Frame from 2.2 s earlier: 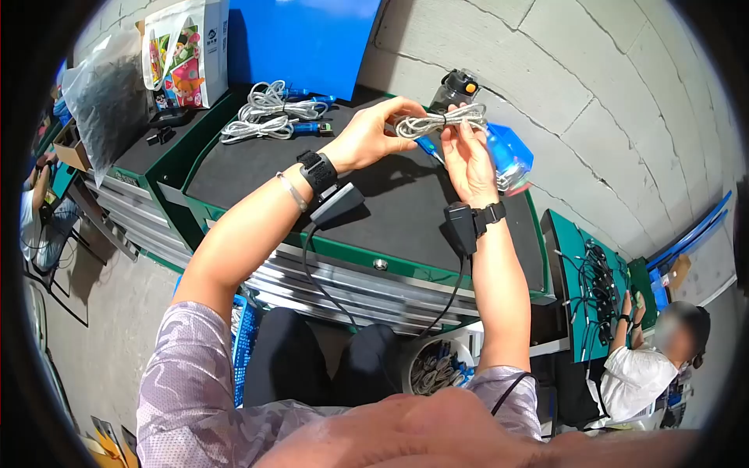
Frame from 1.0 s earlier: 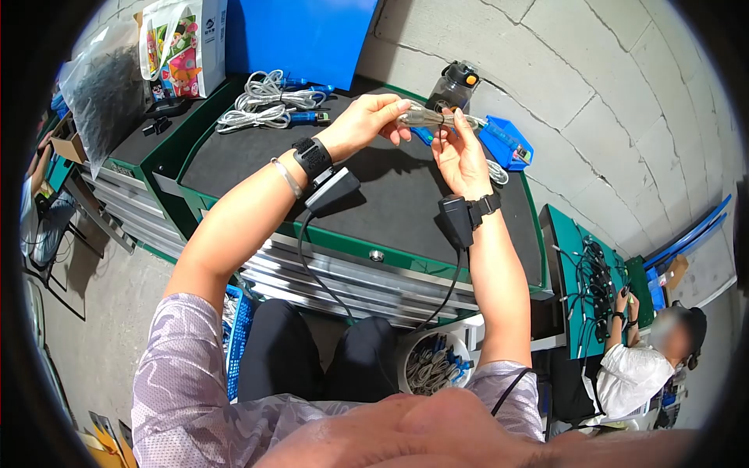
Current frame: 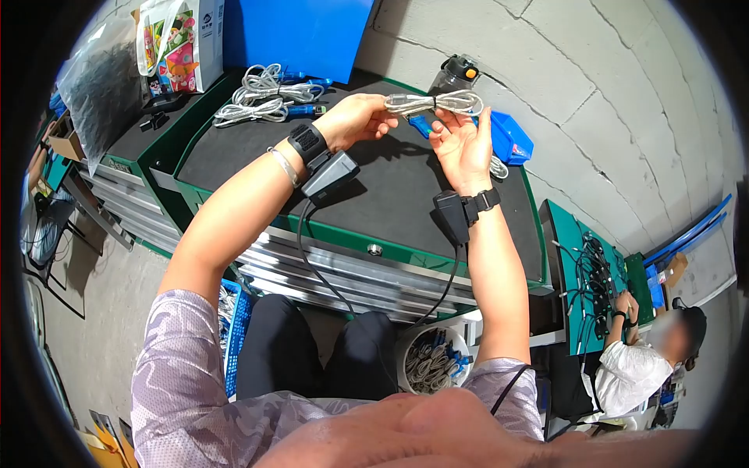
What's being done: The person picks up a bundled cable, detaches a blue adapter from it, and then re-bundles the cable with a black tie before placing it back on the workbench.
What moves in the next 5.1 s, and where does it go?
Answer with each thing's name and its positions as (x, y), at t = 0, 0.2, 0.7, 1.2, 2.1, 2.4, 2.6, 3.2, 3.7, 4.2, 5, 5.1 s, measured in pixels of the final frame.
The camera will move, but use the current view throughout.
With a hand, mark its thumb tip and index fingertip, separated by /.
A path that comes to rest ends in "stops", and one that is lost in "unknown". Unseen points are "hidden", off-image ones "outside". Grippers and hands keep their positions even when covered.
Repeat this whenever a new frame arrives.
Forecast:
grey bundled cable with blue connector and black tie: (434, 103) (437, 104) (424, 120) (403, 136) (415, 132) (422, 128) (416, 110) (417, 105) (416, 104) (416, 117) (398, 128) (395, 130)
left hand: (391, 100)/(398, 113) (395, 114)/(402, 124) (414, 112)/(412, 92) (409, 109)/(424, 95) (407, 113)/(411, 103) (413, 115)/(415, 99) (408, 115)/(404, 104) (410, 101)/(411, 99) (410, 100)/(410, 102) (404, 105)/(406, 89) (377, 114)/(380, 106) (374, 116)/(379, 109)
right hand: (490, 107)/(450, 103) (489, 105)/(451, 102) (431, 110)/(426, 112) (414, 118)/(395, 118) (420, 114)/(406, 112) (422, 113)/(414, 107) (418, 116)/(414, 102) (415, 113)/(416, 91) (415, 116)/(416, 100) (418, 116)/(420, 106) (403, 126)/(400, 116) (400, 128)/(397, 118)

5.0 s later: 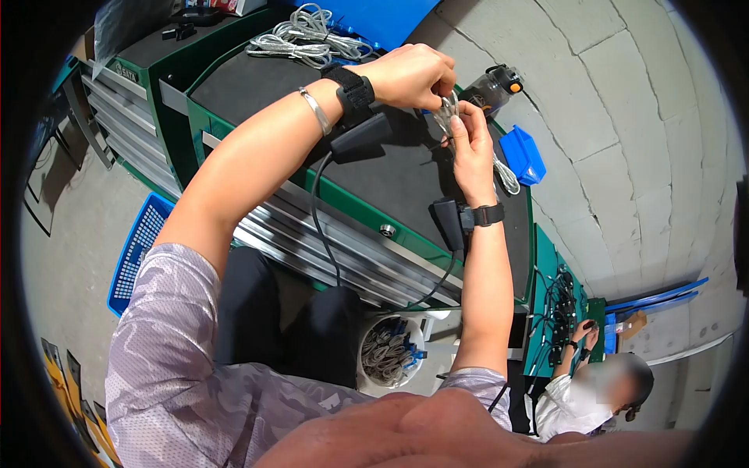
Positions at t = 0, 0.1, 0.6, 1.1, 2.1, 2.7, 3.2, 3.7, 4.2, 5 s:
grey bundled cable with blue connector and black tie: (448, 117) (445, 118) (459, 126) (463, 120) (502, 133) (502, 134) (470, 182) (468, 179) (477, 179) (521, 201)
small black adapter plug: hidden hidden hidden hidden (437, 76) (436, 79) (444, 81) (452, 82) (453, 76) (471, 105)
left hand: (434, 96)/(438, 90) (431, 97)/(437, 92) (464, 85)/(450, 86) (464, 103)/(453, 94) (443, 60)/(433, 68) (452, 59)/(456, 84) (464, 110)/(453, 120) (480, 93)/(461, 99) (478, 82)/(464, 95) (482, 85)/(482, 105)
right hand: (454, 117)/(452, 106) (451, 118)/(449, 107) (463, 116)/(464, 105) (460, 116)/(464, 114) (528, 125)/(517, 98) (537, 126)/(509, 100) (469, 114)/(449, 99) (475, 108)/(473, 88) (480, 104)/(474, 86) (531, 122)/(512, 110)

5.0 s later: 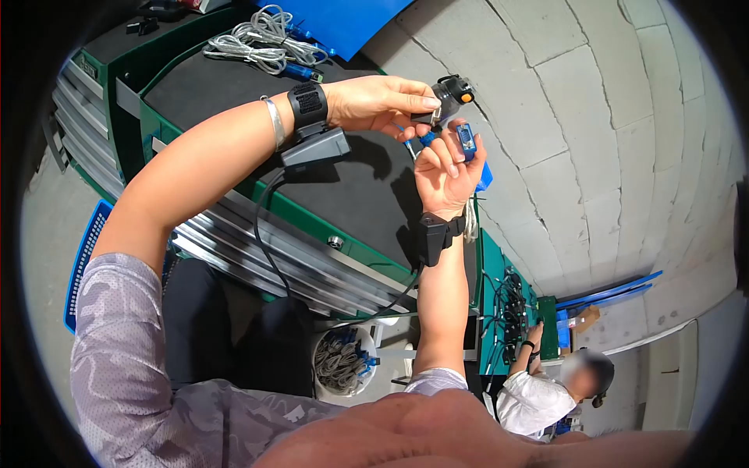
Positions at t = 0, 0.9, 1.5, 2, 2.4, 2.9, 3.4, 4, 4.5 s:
grey bundled cable with blue connector and black tie: (470, 211) (475, 195) (480, 200) (481, 203) (476, 201) (464, 166) (406, 152) (392, 147) (423, 149)
small black adapter plug: (424, 117) (420, 137) (416, 136) (408, 138) (405, 139) (396, 99) (367, 85) hidden hidden
left hand: (437, 99)/(435, 118) (430, 130)/(431, 141) (428, 129)/(424, 141) (423, 131)/(413, 141) (421, 133)/(409, 142) (410, 88)/(404, 101) (378, 73)/(370, 84) (370, 91)/(366, 86) (365, 94)/(365, 90)
right hand: (483, 134)/(464, 123) (468, 136)/(448, 124) (458, 135)/(447, 124) (448, 129)/(438, 123) (434, 129)/(429, 124) (413, 134)/(416, 116) (388, 156)/(391, 149) (385, 162)/(392, 148) (421, 159)/(433, 148)

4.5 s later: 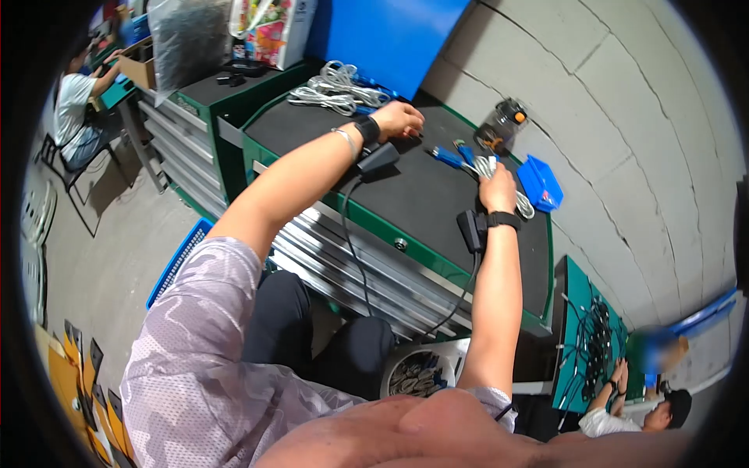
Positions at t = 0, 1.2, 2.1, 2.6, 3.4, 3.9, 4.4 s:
grey bundled cable with blue connector and black tie: (481, 167) (505, 184) hidden hidden hidden hidden hidden
grey bundled cable with blue connector and white tie: (322, 99) (456, 130) (482, 142) stops
left hand: (422, 125)/(424, 122) (474, 121)/(480, 132) (471, 158)/(465, 142) (476, 137)/(469, 157) (472, 130)/(475, 155) (470, 124)/(478, 153) (465, 163)/(456, 140)
right hand: (483, 178)/(494, 167) (471, 143)/(458, 140) (497, 139)/(479, 131) (509, 139)/(486, 132) (491, 139)/(470, 135) (500, 138)/(476, 127) (486, 137)/(471, 134)

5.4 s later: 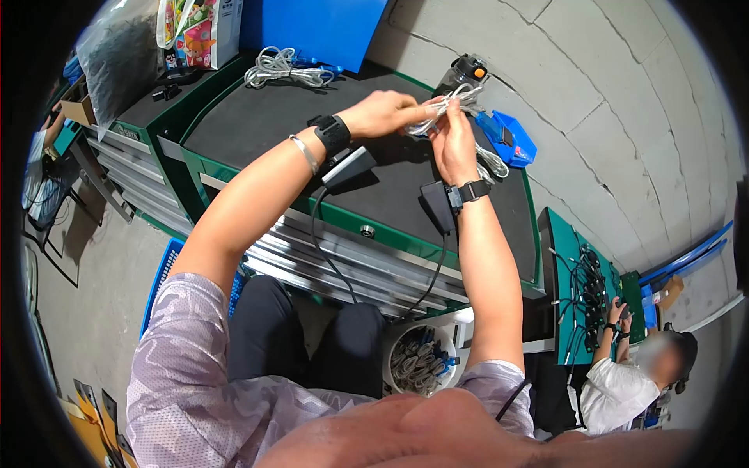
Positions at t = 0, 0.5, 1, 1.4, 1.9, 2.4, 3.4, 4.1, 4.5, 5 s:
grey bundled cable with blue connector and white tie: (445, 109) (436, 116) (431, 117) (428, 114) (428, 111) (422, 108) stops
left hand: (431, 116)/(416, 119) (428, 110)/(428, 97) (424, 121)/(418, 106) (426, 104)/(416, 103) (421, 96)/(415, 107) (415, 91)/(411, 103) (414, 102)/(404, 119) (416, 102)/(416, 115) (420, 105)/(413, 118) (415, 106)/(407, 117)
right hand: (459, 100)/(434, 101) (452, 99)/(417, 109) (443, 100)/(414, 111) (442, 100)/(414, 116) (443, 101)/(415, 108) (431, 104)/(413, 102) (417, 113)/(414, 105) (430, 104)/(421, 97) (429, 106)/(420, 100) (419, 113)/(414, 106)

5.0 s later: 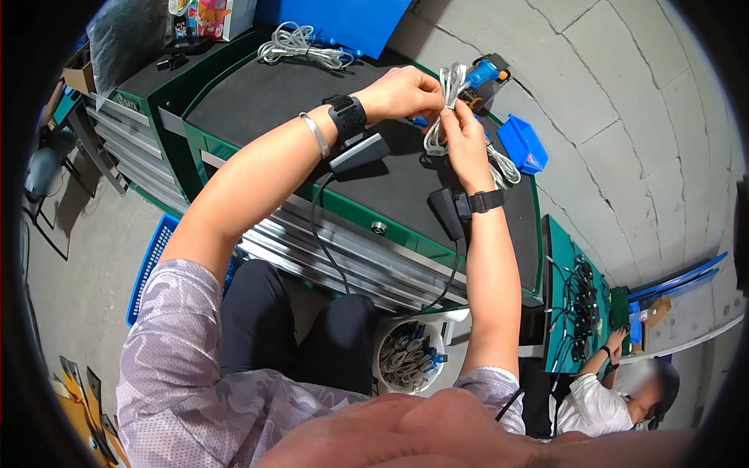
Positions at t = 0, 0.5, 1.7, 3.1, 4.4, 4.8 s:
grey bundled cable with blue connector and white tie: (447, 106) (451, 104) (480, 100) (468, 98) (487, 101) (505, 103)
left hand: (442, 103)/(432, 113) (444, 100)/(439, 115) (456, 85)/(452, 101) (457, 99)/(455, 92) (455, 90)/(458, 83) (461, 101)/(456, 122)
right hand: (444, 110)/(439, 101) (448, 109)/(447, 98) (456, 102)/(457, 93) (478, 97)/(453, 106) (501, 101)/(484, 95) (509, 101)/(501, 96)

